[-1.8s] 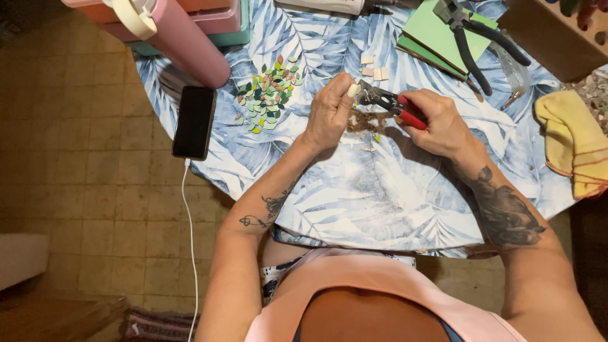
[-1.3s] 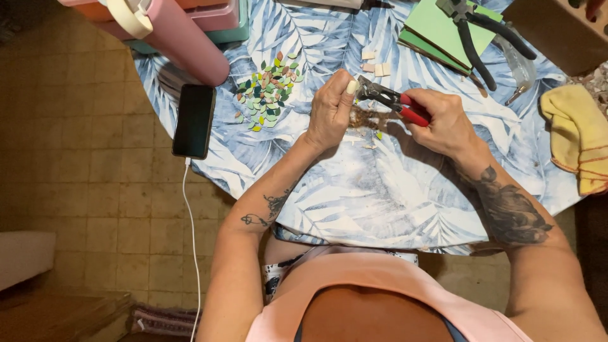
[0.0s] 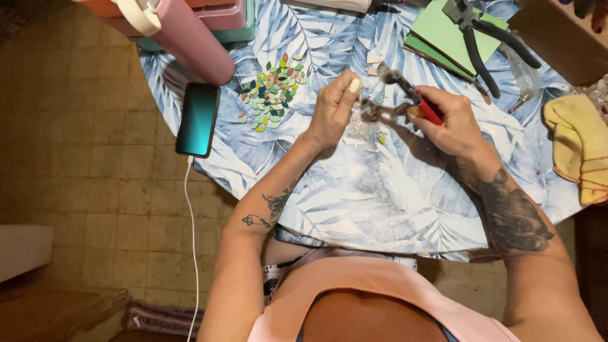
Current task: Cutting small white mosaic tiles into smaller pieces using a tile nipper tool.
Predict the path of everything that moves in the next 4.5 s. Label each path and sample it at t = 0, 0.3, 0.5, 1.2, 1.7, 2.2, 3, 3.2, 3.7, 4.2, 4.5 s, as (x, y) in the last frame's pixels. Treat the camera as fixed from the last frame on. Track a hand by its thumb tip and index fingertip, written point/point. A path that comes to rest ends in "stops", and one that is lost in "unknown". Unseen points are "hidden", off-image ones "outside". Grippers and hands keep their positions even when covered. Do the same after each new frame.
red-handled tile nippers: (410, 91) (419, 86) (420, 91) (421, 85) (423, 78) (421, 76) (406, 93) (404, 96) (402, 101) stops
lime-green tile with whitish back: (372, 71) (372, 71) (372, 71) (372, 71) (372, 71) (375, 65) (358, 76) (360, 79) (365, 84) stops
left hand: (354, 84)/(358, 99) (354, 85)/(361, 96) (361, 90)/(351, 101) (287, 123)/(277, 122) (357, 82)/(351, 72) (370, 64)/(372, 62) (355, 82)/(362, 73) (355, 76)/(359, 74) (360, 82)/(363, 79) (363, 84)/(364, 80) (355, 89)/(359, 96)
right hand: (413, 122)/(410, 94) (415, 111)/(412, 88) (411, 110)/(411, 99) (414, 107)/(413, 100) (418, 102)/(414, 95) (416, 100)/(421, 104) (415, 110)/(416, 90) (413, 114)/(413, 90) (410, 119)/(410, 91) (411, 119)/(411, 92) (410, 122)/(408, 98)

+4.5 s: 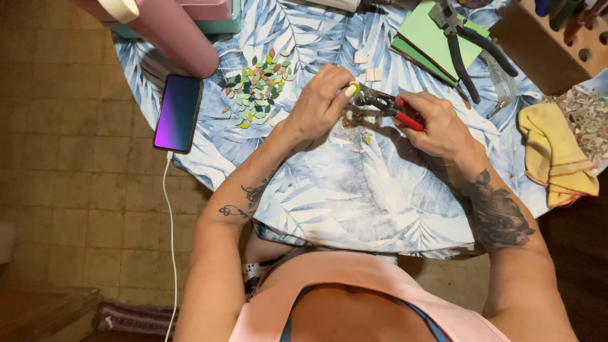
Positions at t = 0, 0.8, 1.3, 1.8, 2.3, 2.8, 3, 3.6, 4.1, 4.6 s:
lime-green tile with whitish back: (354, 88) (354, 88) (354, 90) (353, 93) (351, 98) (352, 99) (353, 97) (356, 99) (351, 103) (349, 107)
left hand: (347, 89)/(349, 95) (350, 87)/(350, 97) (348, 86)/(350, 98) (347, 89)/(349, 100) (346, 95)/(348, 101) (347, 95)/(345, 104) (349, 93)/(349, 102) (353, 94)/(353, 103) (345, 97)/(347, 105) (343, 105)/(351, 106)
right hand: (398, 123)/(397, 100) (400, 130)/(397, 97) (401, 125)/(398, 104) (399, 132)/(395, 100) (397, 135)/(391, 100) (398, 134)/(392, 101) (400, 132)/(395, 103) (399, 131)/(395, 103) (399, 134)/(394, 102) (399, 138)/(390, 104)

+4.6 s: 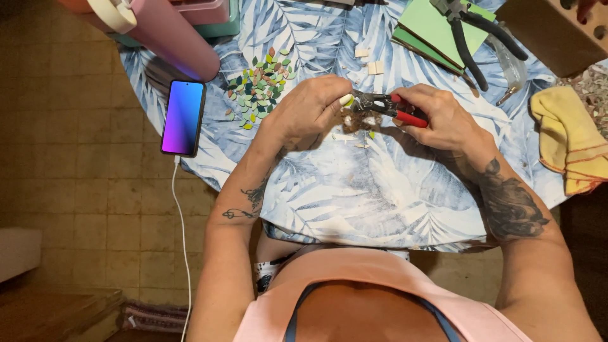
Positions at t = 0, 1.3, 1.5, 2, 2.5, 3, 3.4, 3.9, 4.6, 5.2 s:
red-handled tile nippers: (389, 106) (390, 103) (391, 103) (392, 101) (392, 101) (397, 95) (388, 104) stops
left hand: (343, 99)/(352, 100) (346, 93)/(352, 97) (348, 91)/(351, 99) (348, 85)/(349, 97) (350, 85)/(350, 96) (348, 87)/(338, 100) (344, 83)/(340, 91) (340, 93)/(333, 98) (349, 88)/(341, 95) (349, 88)/(341, 93)
right hand: (403, 129)/(393, 95) (403, 126)/(396, 92) (404, 125)/(395, 94) (404, 121)/(397, 100) (403, 123)/(395, 94) (409, 112)/(405, 88) (396, 119)/(394, 95) (397, 125)/(391, 95) stops

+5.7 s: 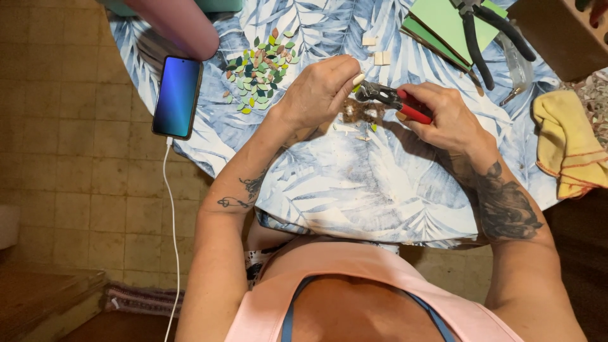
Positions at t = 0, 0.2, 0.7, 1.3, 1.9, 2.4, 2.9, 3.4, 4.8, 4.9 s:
lime-green tile with whitish back: (356, 87) (356, 84) (364, 81) (365, 82) (359, 84) (361, 89) (365, 77) (364, 80) (360, 87) (360, 88)
left hand: (358, 78)/(349, 83) (355, 72)/(350, 84) (358, 74)/(353, 87) (360, 74)/(358, 87) stops
right hand: (399, 117)/(398, 90) (402, 116)/(399, 92) (406, 113)/(405, 87) (413, 117)/(409, 90) (408, 122)/(405, 86) (409, 125)/(405, 87) (411, 120)/(406, 87) (411, 120)/(407, 94) (407, 122)/(402, 88) (405, 123)/(402, 87)

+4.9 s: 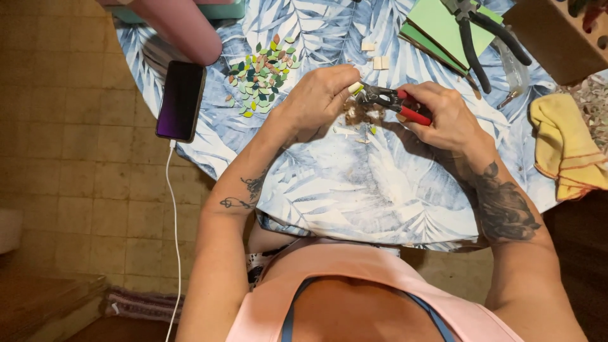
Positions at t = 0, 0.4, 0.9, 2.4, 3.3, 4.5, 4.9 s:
lime-green tile with whitish back: (359, 91) (360, 91) (367, 81) (365, 88) (371, 88) stops
left hand: (352, 86)/(359, 88) (354, 87)/(360, 91) (360, 83)/(362, 90) (361, 79)/(359, 92) (367, 83)/(363, 92) stops

